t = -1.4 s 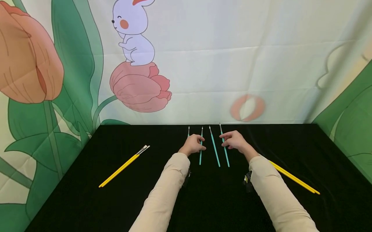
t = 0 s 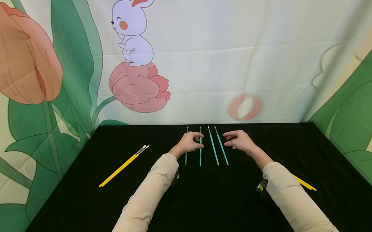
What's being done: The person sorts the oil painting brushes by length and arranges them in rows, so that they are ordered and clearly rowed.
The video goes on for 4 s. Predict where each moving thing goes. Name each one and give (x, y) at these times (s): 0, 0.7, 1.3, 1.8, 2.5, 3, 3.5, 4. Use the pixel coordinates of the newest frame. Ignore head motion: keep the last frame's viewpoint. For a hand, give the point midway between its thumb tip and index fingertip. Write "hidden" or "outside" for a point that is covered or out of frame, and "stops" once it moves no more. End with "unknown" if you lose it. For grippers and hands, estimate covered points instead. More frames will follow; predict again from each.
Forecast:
left hand: (202, 139) (200, 141) (199, 142) (196, 143) (185, 146) (177, 149) (172, 151) (163, 155)
right hand: (221, 137) (227, 140) (235, 143) (239, 144) (247, 147) (253, 150) (258, 155) (263, 159)

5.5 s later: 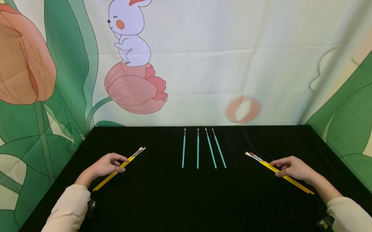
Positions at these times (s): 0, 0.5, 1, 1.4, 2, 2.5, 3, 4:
long yellow paintbrush with white bristles: (118, 168) (118, 168) (117, 169) (114, 169) (117, 167) (122, 166) (127, 168) (148, 180)
long yellow paintbrush with red-brown bristles: (281, 173) (281, 172) (282, 173) (282, 172) (284, 172) (283, 175) (281, 178) (277, 180)
left hand: (131, 162) (128, 165) (127, 165) (124, 164) (126, 162) (131, 160) (136, 161) (156, 172)

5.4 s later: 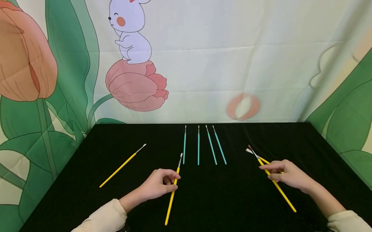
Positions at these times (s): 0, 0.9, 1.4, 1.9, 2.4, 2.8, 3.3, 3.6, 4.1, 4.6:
long yellow paintbrush with white bristles: (174, 188) (178, 198) stops
long yellow paintbrush with red-brown bristles: (271, 177) (261, 181) (252, 185) (246, 188) (239, 192) (233, 194) (225, 196) (220, 198) (215, 200) (207, 200)
left hand: (179, 179) (184, 189) stops
right hand: (258, 167) (249, 170) (241, 172) (236, 174) (230, 177) (225, 179) (217, 180) (214, 182) (209, 184) (201, 186)

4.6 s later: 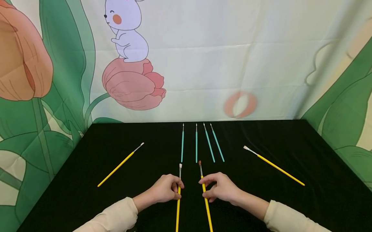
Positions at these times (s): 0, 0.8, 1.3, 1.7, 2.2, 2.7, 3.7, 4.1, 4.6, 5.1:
long yellow paintbrush with red-brown bristles: (206, 198) (198, 198) stops
left hand: (183, 187) (183, 187) (183, 187) (183, 185) (183, 182) (177, 178) (158, 161) (147, 154) (139, 152) (136, 157)
right hand: (200, 183) (193, 186) (193, 187) (200, 187) (210, 185) (215, 181) (227, 172) (229, 169) (230, 169) (233, 169)

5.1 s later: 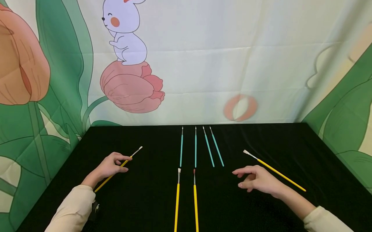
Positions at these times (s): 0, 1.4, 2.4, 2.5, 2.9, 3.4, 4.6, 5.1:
long yellow paintbrush with white bristles: (119, 169) (119, 169) (120, 169) (119, 169) (120, 169) (120, 168) (132, 167) (139, 166)
long yellow paintbrush with wide white bristles: (274, 171) (274, 171) (274, 170) (274, 170) (274, 171) (275, 172) (271, 176) (270, 177)
left hand: (134, 160) (128, 161) (128, 161) (128, 161) (128, 162) (129, 161) (139, 158) (145, 158)
right hand: (232, 174) (250, 164) (257, 161) (257, 162) (260, 162) (260, 163) (257, 164) (256, 164)

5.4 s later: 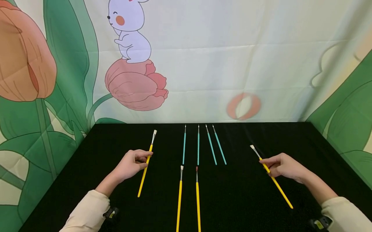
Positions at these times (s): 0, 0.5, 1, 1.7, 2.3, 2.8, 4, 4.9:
long yellow paintbrush with white bristles: (147, 163) (155, 165) (164, 168) (176, 175) (184, 180) (191, 182) (208, 195) (213, 200)
long yellow paintbrush with wide white bristles: (271, 176) (270, 176) (270, 178) (271, 178) (270, 179) (270, 179) (270, 179) (264, 184)
left hand: (153, 156) (161, 158) (169, 161) (181, 166) (189, 170) (195, 172) (209, 182) (214, 188)
right hand: (258, 163) (257, 163) (257, 164) (257, 165) (257, 166) (257, 166) (257, 165) (252, 170)

